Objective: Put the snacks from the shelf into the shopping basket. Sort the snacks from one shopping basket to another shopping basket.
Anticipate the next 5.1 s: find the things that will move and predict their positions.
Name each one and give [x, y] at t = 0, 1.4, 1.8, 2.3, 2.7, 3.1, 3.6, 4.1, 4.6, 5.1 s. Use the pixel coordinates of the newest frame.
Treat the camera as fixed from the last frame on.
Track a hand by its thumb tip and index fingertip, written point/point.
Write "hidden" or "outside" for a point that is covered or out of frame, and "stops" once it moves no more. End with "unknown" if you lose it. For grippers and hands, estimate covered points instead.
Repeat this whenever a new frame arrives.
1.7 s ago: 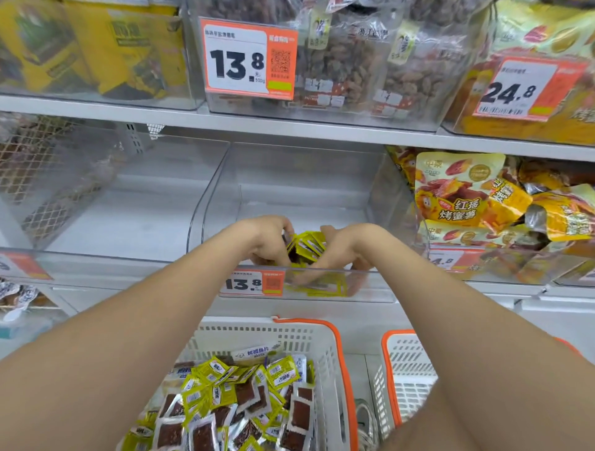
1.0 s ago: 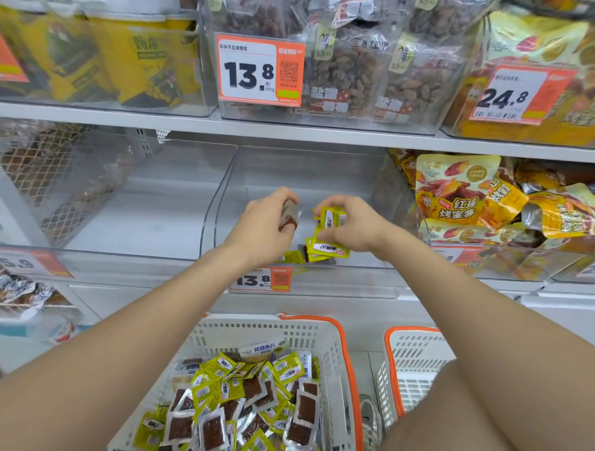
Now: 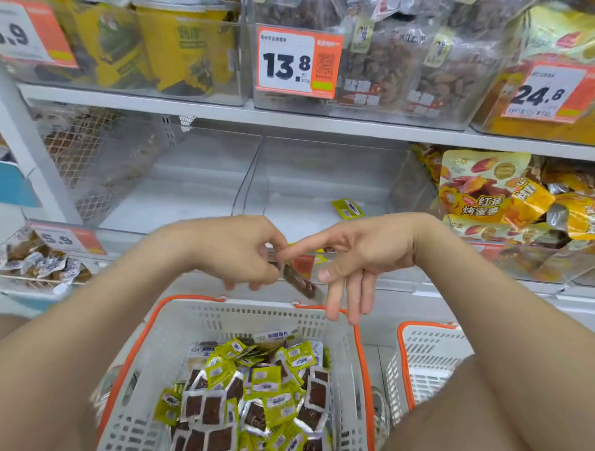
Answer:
white basket with orange handles: [244, 391] [244, 391] [244, 391] [244, 391] [244, 391] [257, 388] [249, 383] [167, 389] [154, 397] [149, 391]
white basket with orange handles: [442, 372] [442, 372] [442, 372] [442, 372] [442, 372] [442, 372] [442, 372] [442, 372] [519, 430] [421, 425]
small yellow snack packet: [349, 209] [305, 215] [281, 221] [246, 311] hidden hidden hidden hidden hidden hidden
small brown snack packet: hidden [329, 243] [345, 228] [283, 297] hidden hidden hidden hidden hidden hidden
left hand: [270, 274]/[285, 272] [294, 218]/[304, 211] [277, 223]/[279, 218] [237, 315]/[241, 307] [211, 348]/[198, 350] [159, 347]/[146, 336] [111, 384]/[105, 377] [159, 358]/[157, 339] [293, 424]/[298, 390] [286, 413]/[280, 393]
right hand: [319, 279]/[280, 262] [327, 246]/[328, 229] [346, 237]/[343, 225] [281, 311]/[276, 284] [248, 346]/[249, 327] [225, 367]/[223, 374] [204, 395]/[200, 392] [237, 366]/[232, 364] [406, 417]/[423, 408] [292, 402]/[299, 404]

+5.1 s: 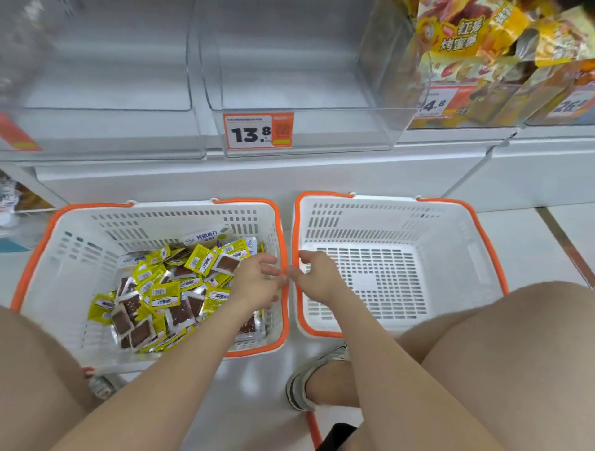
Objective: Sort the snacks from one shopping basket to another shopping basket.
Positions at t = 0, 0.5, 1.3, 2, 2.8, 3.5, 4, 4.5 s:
few yellow snack packets: hidden hidden [201, 293] [265, 237] [311, 279] stops
few brown snack packets: hidden hidden [234, 292] [319, 222] [345, 306] stops
handful of yellow and brown snack packets: hidden hidden hidden hidden [222, 272] [200, 279] [197, 314] [209, 264]
few yellow snack packets: hidden hidden hidden hidden hidden [197, 294] [183, 302] [200, 319]
left hand: [286, 277]/[277, 263] [200, 328]/[190, 298] [196, 290]/[190, 295] [259, 247]/[255, 239] [175, 294]/[159, 280] [187, 297]/[188, 272] [174, 319]/[173, 292] [189, 329]/[181, 319]
right hand: [290, 267]/[295, 269] [241, 286]/[233, 269] [226, 280]/[222, 281] [314, 221]/[322, 227] [217, 281]/[215, 266] [192, 292]/[193, 251] [195, 329]/[188, 291] [199, 274]/[188, 260]

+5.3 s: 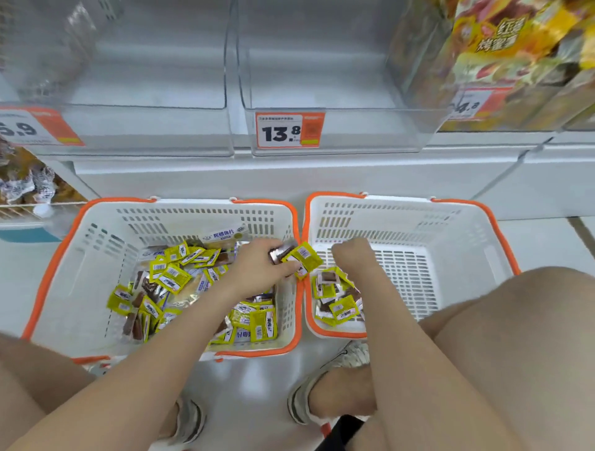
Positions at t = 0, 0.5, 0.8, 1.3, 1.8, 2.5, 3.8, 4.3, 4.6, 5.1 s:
few yellow snack packets: [297, 256] [363, 280] [363, 280] [363, 280] [363, 280] [363, 280] hidden hidden hidden hidden
handful of brown snack packets: hidden hidden hidden [211, 267] [195, 273] [187, 287] [314, 255] [353, 271] stops
handful of yellow and brown snack packets: hidden hidden hidden [229, 273] [217, 261] [217, 263] [344, 236] hidden hidden hidden
handful of yellow and brown snack packets: hidden hidden hidden hidden hidden hidden hidden hidden [252, 317] [255, 265]
left hand: [299, 261]/[294, 263] [233, 269]/[239, 267] [196, 280]/[182, 273] [222, 264]/[203, 249] [188, 268]/[185, 270] [182, 280]/[172, 273] [310, 262]/[302, 238] [222, 324]/[224, 301] [218, 340]/[230, 308] [212, 337]/[228, 310]
right hand: [336, 252]/[340, 254] [299, 240]/[287, 236] [247, 294]/[247, 273] [248, 300]/[234, 282] [228, 288]/[212, 258] [234, 277]/[222, 261] [342, 238]/[349, 235] [269, 286]/[256, 281] [255, 327]/[252, 301] [258, 288]/[258, 273]

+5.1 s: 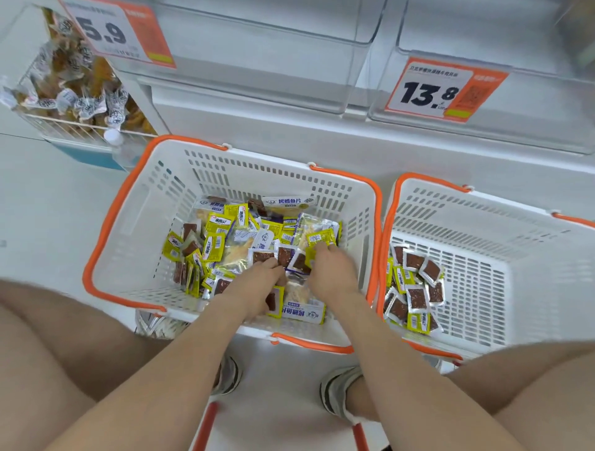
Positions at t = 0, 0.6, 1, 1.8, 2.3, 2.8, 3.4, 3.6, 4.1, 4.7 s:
handful of yellow and brown snack packets: [273, 296] [265, 254] [268, 258] [240, 237] [274, 249] [263, 263] [276, 288] [273, 282] [332, 196] hidden
handful of yellow and brown snack packets: [318, 244] [311, 253] [288, 252] [301, 233] [317, 234] [296, 283] [296, 289] [299, 282] [391, 210] hidden
left hand: [260, 309]/[280, 284] [265, 267]/[261, 246] [261, 275]/[266, 240] [253, 240]/[237, 235] [284, 258]/[272, 247] [268, 270]/[260, 257] [269, 310]/[276, 282] [273, 301]/[263, 284] [340, 229]/[340, 215] [365, 242]/[374, 238]
right hand: [317, 270]/[319, 253] [325, 267]/[320, 241] [299, 269]/[285, 234] [302, 236]/[304, 229] [313, 238]/[322, 231] [291, 302]/[296, 262] [298, 312]/[298, 274] [302, 303]/[302, 265] [374, 221]/[398, 206] [422, 241]/[414, 242]

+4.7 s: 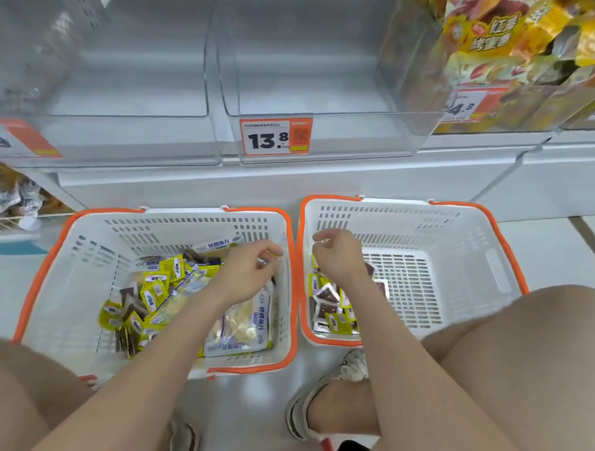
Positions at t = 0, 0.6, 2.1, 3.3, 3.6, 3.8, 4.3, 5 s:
white and clear fish snack pouch: [181, 296] [190, 297] [150, 285] stops
large bunch of yellow snack packets: hidden hidden [188, 311] [172, 345] [178, 344] [172, 323] [201, 277] [347, 233]
left hand: [274, 262]/[281, 257] [179, 318]/[176, 305] [166, 332]/[165, 294] [145, 379]/[163, 328] [148, 362]/[158, 334] [143, 340]/[146, 320] [171, 258]/[164, 254] [335, 234]/[328, 232]
right hand: [321, 249]/[313, 252] [204, 299]/[200, 267] [174, 316]/[185, 283] [155, 371]/[160, 322] [163, 356]/[156, 330] [162, 330]/[161, 307] [184, 276]/[192, 255] [356, 243]/[360, 232]

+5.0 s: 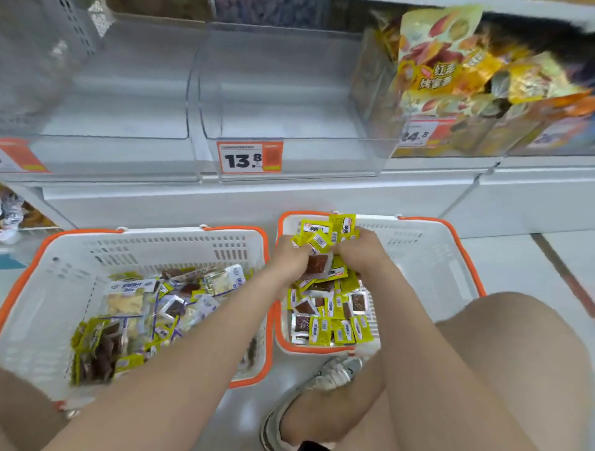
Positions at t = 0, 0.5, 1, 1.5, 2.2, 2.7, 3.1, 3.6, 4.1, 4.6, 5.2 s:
large bunch of yellow snack packets: [324, 246] [327, 295] [327, 295] [327, 295] [327, 295] [327, 295] [327, 295] [327, 295] hidden hidden hidden
bunch of yellow snack packets: hidden hidden hidden [221, 327] [159, 356] [152, 356] [133, 360] [160, 294] [265, 259] [319, 298] [319, 298]
left hand: [309, 247]/[304, 245] [300, 271]/[316, 270] [175, 353]/[184, 320] [167, 374]/[165, 338] [142, 338]/[92, 336] [112, 348]/[126, 327] [97, 341]/[110, 312] [128, 291]/[126, 275] [256, 260]/[246, 243] [253, 269]/[267, 265] [221, 326]/[198, 316]
right hand: [328, 255]/[332, 245] [349, 257]/[347, 263] [224, 311]/[216, 311] [221, 328]/[221, 320] [156, 349]/[155, 329] [152, 361]/[150, 337] [140, 368]/[131, 351] [167, 294]/[174, 288] [263, 254]/[262, 250] [305, 254]/[296, 249] [218, 334]/[234, 302]

